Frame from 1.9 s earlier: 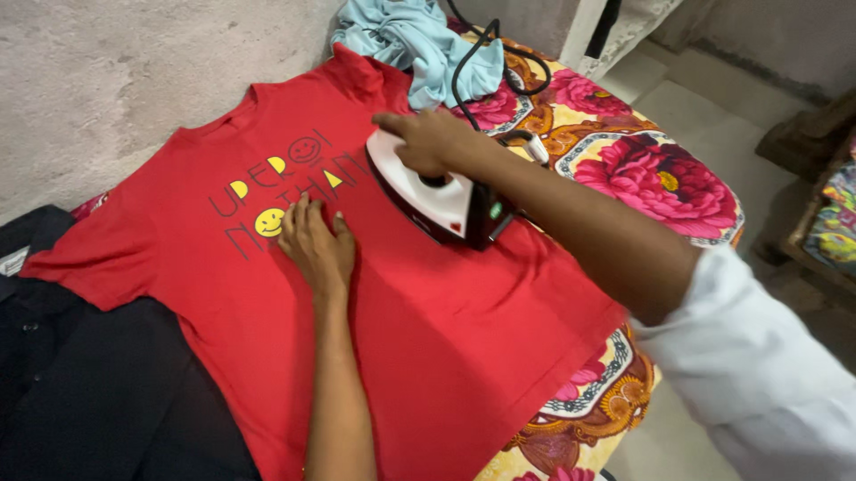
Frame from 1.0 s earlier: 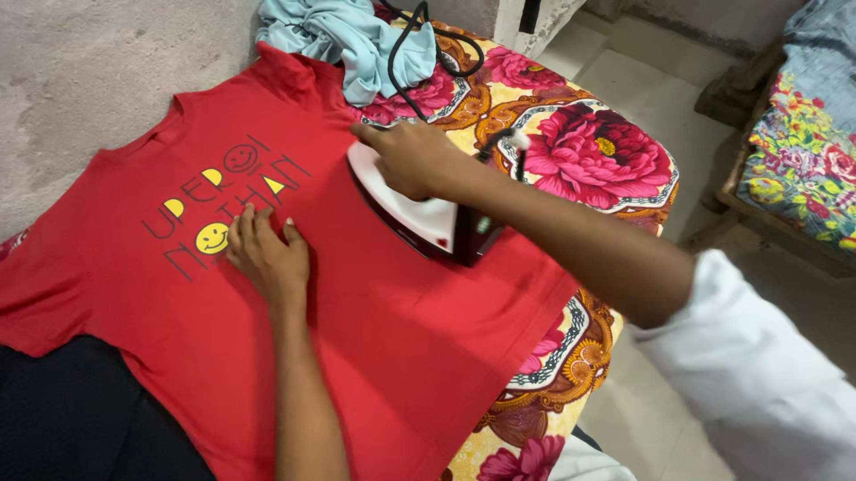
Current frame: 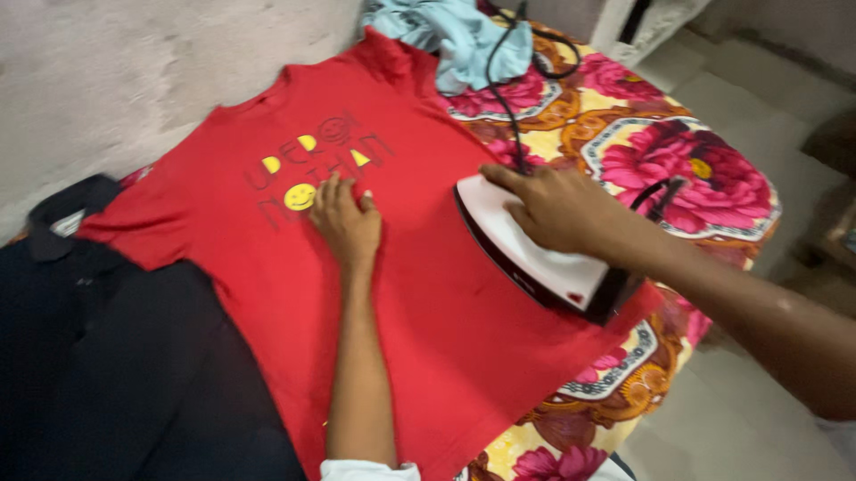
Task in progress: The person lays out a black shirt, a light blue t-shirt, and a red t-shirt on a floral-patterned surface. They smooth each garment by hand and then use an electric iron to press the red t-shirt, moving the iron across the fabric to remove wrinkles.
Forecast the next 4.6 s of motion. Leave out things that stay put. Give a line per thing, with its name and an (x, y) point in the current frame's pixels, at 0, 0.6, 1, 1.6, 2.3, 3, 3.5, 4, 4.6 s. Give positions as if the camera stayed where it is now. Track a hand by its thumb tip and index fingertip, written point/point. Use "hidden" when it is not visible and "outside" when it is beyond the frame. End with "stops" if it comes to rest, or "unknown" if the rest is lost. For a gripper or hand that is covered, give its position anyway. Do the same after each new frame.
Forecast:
white and black electric iron: (542, 250) (480, 259) (560, 334) (382, 204) (461, 340) (326, 223) (382, 314) (360, 315) (393, 391)
left hand: (364, 196)/(349, 180) (354, 204)/(340, 182) (309, 251)/(285, 226) (274, 258)/(262, 226) (228, 295)/(207, 274) (208, 299)/(168, 278) (214, 303)/(184, 283) (212, 292)/(184, 269) (207, 293)/(179, 271)
right hand: (508, 207)/(489, 168) (437, 225)/(407, 181) (512, 301)/(472, 250) (366, 180)/(332, 145) (455, 322)/(391, 286) (291, 189)/(265, 177) (368, 294)/(328, 287) (338, 278)/(317, 282) (390, 381)/(347, 388)

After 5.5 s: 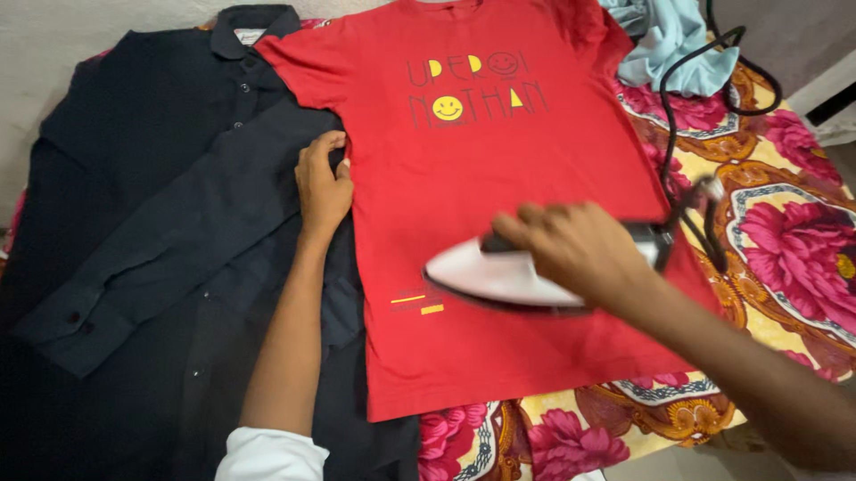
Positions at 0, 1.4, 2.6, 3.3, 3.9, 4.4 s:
white and black electric iron: (538, 269) (522, 213) (450, 97) (358, 58) (334, 53) (414, 68)
left hand: (346, 165)/(340, 136) (374, 168)/(345, 129) (384, 180)/(338, 133) stops
right hand: (540, 236)/(513, 225) (521, 189)/(502, 170) (445, 67)/(425, 46) (338, 22)/(318, 9) (298, 2)/outside (397, 16)/(387, 1)

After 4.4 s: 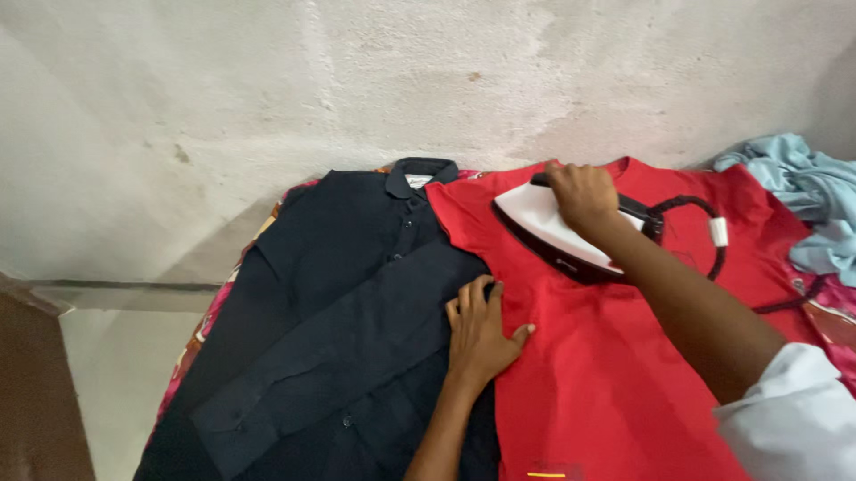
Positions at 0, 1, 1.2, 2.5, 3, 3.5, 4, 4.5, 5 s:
white and black electric iron: (572, 230) (606, 248) (636, 284) (682, 224) (754, 326) (747, 252) (751, 253) (798, 359) (754, 244)
left hand: (531, 329)/(499, 284) (527, 328)/(511, 287) (521, 328)/(509, 293) (621, 294)/(606, 270) (628, 297)/(613, 271) (640, 302)/(625, 276) (641, 302)/(624, 275) (640, 304)/(623, 277) (650, 300)/(631, 273)
right hand: (565, 187)/(558, 174) (602, 206)/(598, 188) (642, 249)/(636, 223) (676, 177)/(676, 154) (746, 269)/(738, 234) (747, 206)/(741, 178) (747, 202)/(744, 173) (787, 296)/(784, 252) (751, 195)/(749, 174)

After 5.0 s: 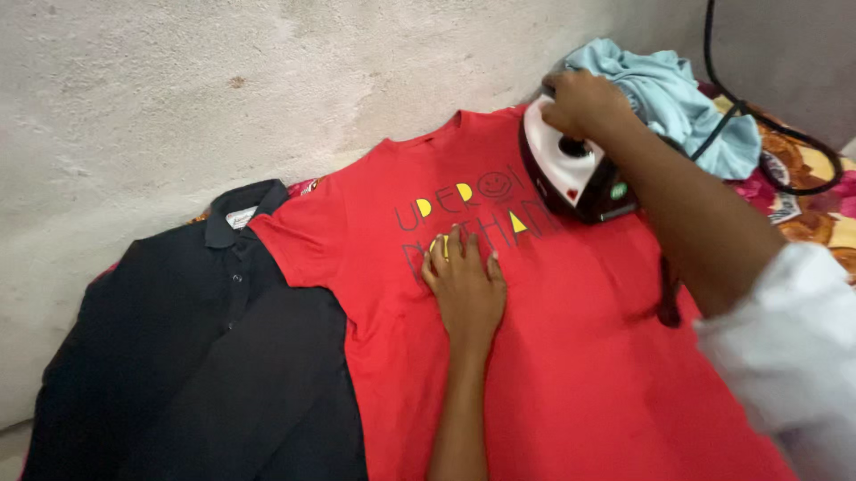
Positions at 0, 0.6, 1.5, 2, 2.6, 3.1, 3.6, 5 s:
white and black electric iron: (575, 159) (574, 240) (528, 194) (543, 318) (465, 269) (464, 264) (587, 377) (751, 446)
left hand: (493, 257)/(468, 235) (496, 252)/(469, 222) (410, 271)/(381, 254) (398, 275)/(380, 256) (369, 306)/(358, 273) (372, 301)/(361, 269) (383, 302)/(357, 279) (485, 297)/(460, 271)
right hand: (554, 112)/(549, 90) (547, 193)/(532, 158) (502, 155)/(483, 124) (505, 286)/(472, 238) (432, 237)/(408, 198) (430, 231)/(400, 192) (551, 338)/(514, 286) (728, 396)/(675, 322)

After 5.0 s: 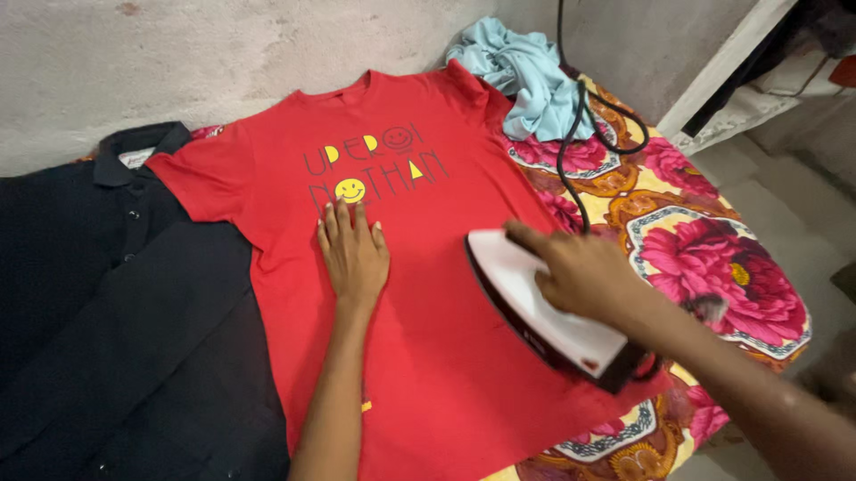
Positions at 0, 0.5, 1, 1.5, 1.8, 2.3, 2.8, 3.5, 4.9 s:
white and black electric iron: (555, 307) (489, 171) (560, 271) (594, 314) (526, 225) (493, 221) (530, 326) (459, 222) (500, 356)
left hand: (376, 225)/(355, 203) (386, 225)/(358, 199) (387, 225)/(362, 200) (387, 224)/(361, 200) (387, 225)/(361, 200) (377, 231)/(355, 207) (353, 264)/(334, 235) (352, 266)/(333, 240) (302, 255)/(301, 237)
right hand: (544, 276)/(513, 226) (486, 135)/(470, 100) (555, 241)/(527, 191) (589, 279)/(562, 223) (524, 194)/(495, 151) (485, 189)/(455, 148) (494, 302)/(467, 253) (415, 174)/(447, 166) (444, 347)/(475, 318)

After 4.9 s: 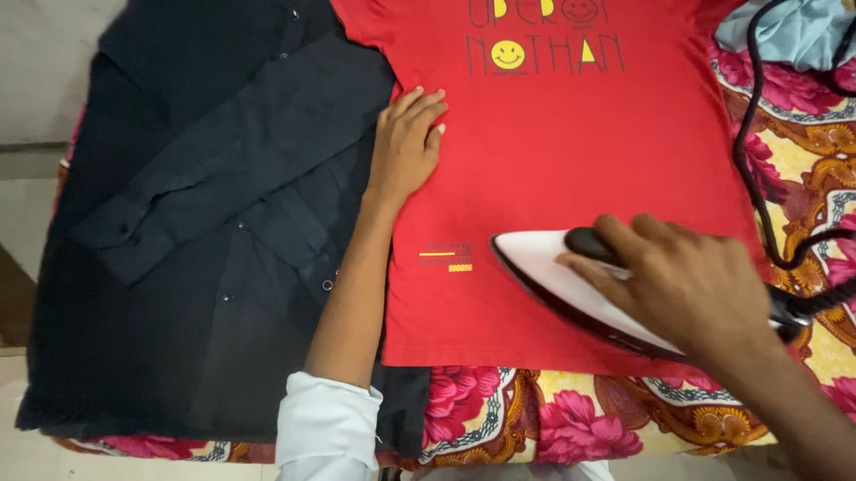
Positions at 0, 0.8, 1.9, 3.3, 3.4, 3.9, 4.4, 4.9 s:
white and black electric iron: (635, 294) (562, 224) (647, 209) (574, 232) (573, 232) (565, 221) (545, 188) (555, 277)
left hand: (441, 128)/(445, 108) (433, 122)/(443, 108) (431, 127)/(439, 111) (434, 125)/(446, 112) (434, 125)/(445, 112) (435, 122)/(445, 109) (429, 108)/(438, 97) (425, 112)/(433, 104)
right hand: (572, 262)/(619, 245) (507, 204)/(549, 176) (665, 213)/(659, 148) (594, 250)/(565, 174) (590, 248)/(562, 174) (577, 236)/(565, 161) (550, 198)/(539, 122) (575, 289)/(557, 222)

